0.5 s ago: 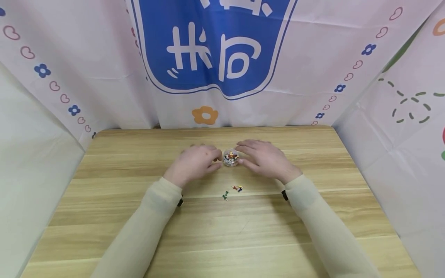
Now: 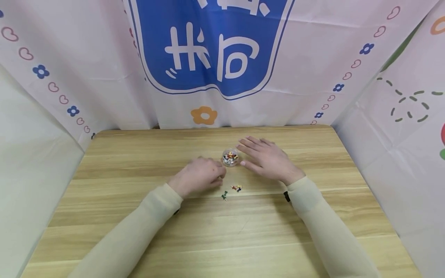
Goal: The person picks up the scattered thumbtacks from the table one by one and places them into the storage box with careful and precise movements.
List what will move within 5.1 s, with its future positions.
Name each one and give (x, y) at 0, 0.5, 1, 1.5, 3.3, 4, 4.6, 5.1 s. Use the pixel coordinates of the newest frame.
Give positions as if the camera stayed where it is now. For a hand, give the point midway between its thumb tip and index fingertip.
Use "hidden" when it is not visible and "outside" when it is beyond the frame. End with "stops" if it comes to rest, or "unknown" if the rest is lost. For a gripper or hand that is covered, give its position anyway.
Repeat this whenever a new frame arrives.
green thumbtack: (223, 197) (225, 197) (225, 196) (226, 196) (227, 153) hidden hidden hidden
left hand: (214, 181) (218, 197) (218, 196) (219, 196) (220, 155) (220, 166) (219, 182) (219, 191)
right hand: (234, 154) (235, 154) (236, 154) (237, 154) (246, 148) (242, 150) (236, 156) unknown

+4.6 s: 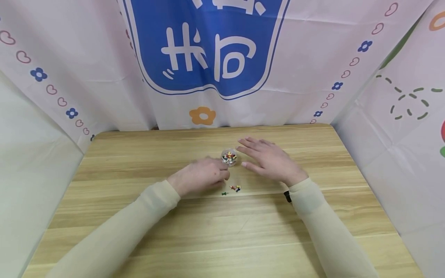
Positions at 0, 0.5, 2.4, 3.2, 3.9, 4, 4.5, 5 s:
left hand: (217, 182) (218, 191) unknown

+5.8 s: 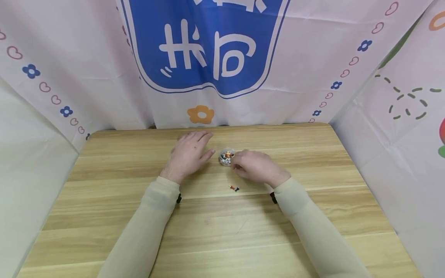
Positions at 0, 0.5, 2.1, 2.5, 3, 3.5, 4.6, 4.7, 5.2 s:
yellow thumbtack: (233, 165) (229, 156) hidden hidden hidden hidden hidden hidden hidden
black thumbtack: (236, 189) (236, 189) (236, 189) (237, 190) (238, 190) (235, 178) (226, 151) (226, 152) hidden
right hand: (229, 169) (224, 155) (229, 184) (231, 191) (231, 191) (229, 179) (220, 152) (220, 152) (223, 162)

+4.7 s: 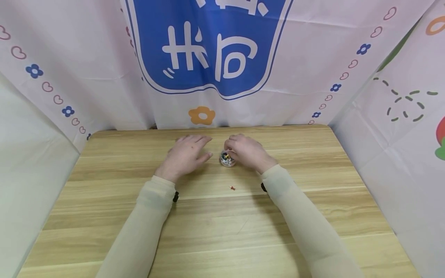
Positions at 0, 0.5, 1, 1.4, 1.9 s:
red thumbtack: (233, 188) (233, 188) (233, 188) (232, 187) (229, 177)
right hand: (221, 153) (224, 163) (226, 177) (227, 186) (226, 179)

